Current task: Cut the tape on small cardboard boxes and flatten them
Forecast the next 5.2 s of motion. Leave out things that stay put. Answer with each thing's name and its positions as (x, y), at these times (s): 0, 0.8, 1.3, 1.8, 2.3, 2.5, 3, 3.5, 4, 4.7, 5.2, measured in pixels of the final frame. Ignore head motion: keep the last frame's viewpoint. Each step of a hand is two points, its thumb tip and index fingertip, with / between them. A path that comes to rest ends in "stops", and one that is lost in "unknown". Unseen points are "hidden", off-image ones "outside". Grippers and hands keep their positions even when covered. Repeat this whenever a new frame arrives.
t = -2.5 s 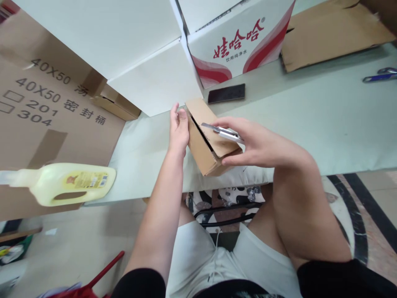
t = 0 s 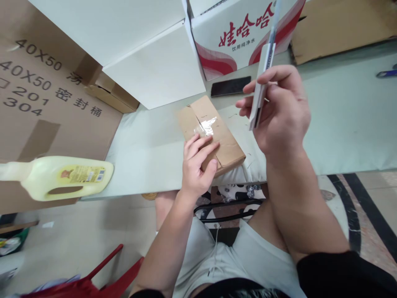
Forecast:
small taped cardboard box: (210, 137) (225, 135) stops
white utility knife: (264, 74) (267, 108) (265, 108) (260, 111) (259, 113) (257, 114) (259, 114) (259, 114) (261, 115) (262, 115) (266, 115)
left hand: (217, 159)/(219, 144) (235, 162)/(237, 147) (231, 160)/(239, 147) stops
right hand: (265, 90)/(266, 79) (236, 107)/(242, 113) (239, 109)/(243, 115) (234, 113)/(239, 118) (236, 117)/(241, 120) (234, 118)/(236, 121) (237, 118)/(242, 122) (236, 119)/(239, 123) (235, 119)/(241, 124) (236, 120)/(243, 126) (238, 120)/(250, 126)

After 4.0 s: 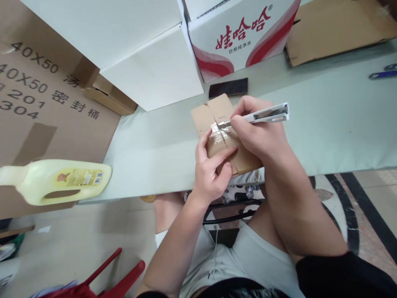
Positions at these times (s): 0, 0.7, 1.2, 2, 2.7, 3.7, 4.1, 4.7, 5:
white utility knife: (257, 117) (259, 117) (262, 117) (261, 119) (260, 121) (266, 120) (261, 120) (272, 117) (265, 119)
left hand: (227, 162)/(235, 149) (227, 162)/(235, 149) (227, 162)/(235, 151) (227, 161)/(236, 151) (226, 161)/(236, 150) (226, 162)/(236, 151) (226, 162)/(234, 151) (228, 164)/(220, 151) (228, 164)/(221, 150)
right hand: (232, 121)/(238, 126) (233, 122)/(240, 128) (235, 122)/(247, 128) (234, 124)/(244, 130) (233, 126)/(246, 131) (236, 126)/(253, 132) (234, 129)/(246, 134) (240, 125)/(257, 133) (237, 130)/(252, 134)

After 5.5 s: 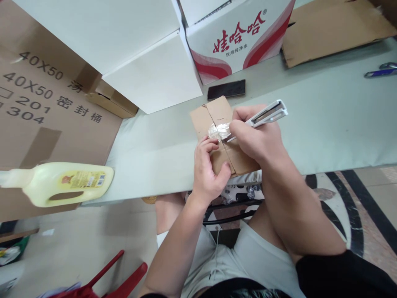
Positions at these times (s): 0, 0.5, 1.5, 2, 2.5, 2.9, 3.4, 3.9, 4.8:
small taped cardboard box: (222, 137) (223, 137) (225, 138) (226, 138) (225, 138) (224, 139) (199, 153) (189, 159) (188, 146)
white utility knife: (258, 120) (267, 117) (300, 113) (295, 107) (271, 109) (258, 110) (246, 123) (243, 125) (243, 125)
left hand: (225, 163)/(219, 150) (225, 162)/(229, 156) (226, 161)/(227, 153) (227, 162)/(223, 139) (228, 162)/(223, 138) (229, 168)/(204, 134) (182, 177)/(166, 162) (167, 177)/(166, 173) (159, 159)/(163, 155)
right hand: (234, 130)/(246, 135) (240, 125)/(255, 131) (262, 108)/(274, 118) (262, 99)/(266, 110) unknown

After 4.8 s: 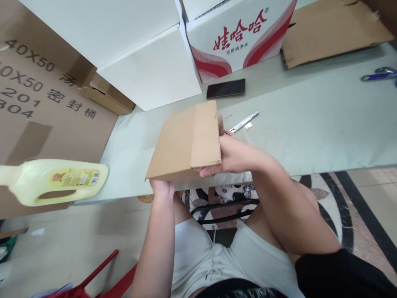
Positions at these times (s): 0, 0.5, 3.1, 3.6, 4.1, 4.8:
small taped cardboard box: (186, 145) (182, 139) (199, 207) (187, 186) (179, 171) (176, 166)
left hand: (156, 158)/(159, 153) (154, 166)/(156, 167) unknown
right hand: (200, 174)/(200, 161) (206, 147)/(210, 139) (204, 168)/(194, 159) (208, 135)/(207, 140) (211, 140)/(211, 127) (212, 132)/(210, 120)

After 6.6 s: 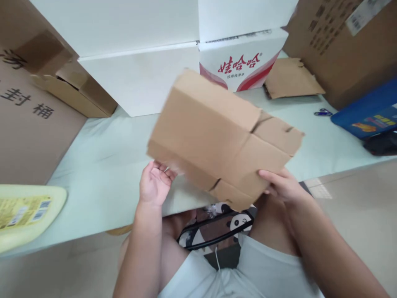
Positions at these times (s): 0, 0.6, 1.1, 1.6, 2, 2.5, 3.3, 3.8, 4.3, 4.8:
small taped cardboard box: (222, 139) (261, 100) (290, 72) stops
cardboard box with rounded end tabs: (81, 91) (81, 91) (81, 91) (81, 91) (81, 91) (113, 110) (196, 157) (200, 147) (195, 159) (187, 164)
left hand: (152, 157)/(164, 155) (156, 164)/(166, 165) (135, 171)/(148, 170) (97, 181)/(102, 201) (53, 196)/(76, 215) (52, 195)/(71, 215) (143, 169)/(145, 149) (145, 131)/(139, 125) (153, 151)/(137, 141) (139, 154)/(129, 150)

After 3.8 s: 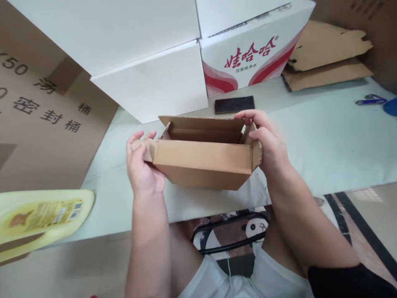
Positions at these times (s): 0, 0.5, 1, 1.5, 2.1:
cardboard box with rounded end tabs: (203, 154) (196, 170) (188, 175) stops
left hand: (144, 145)/(139, 138) (153, 165)/(138, 154) (142, 166)/(132, 163) (125, 164)/(122, 163) (159, 168)/(154, 158)
right hand: (248, 135)/(233, 122) (232, 160)/(213, 151) (220, 167)/(203, 160) (217, 167)/(214, 168) (204, 171)/(203, 155)

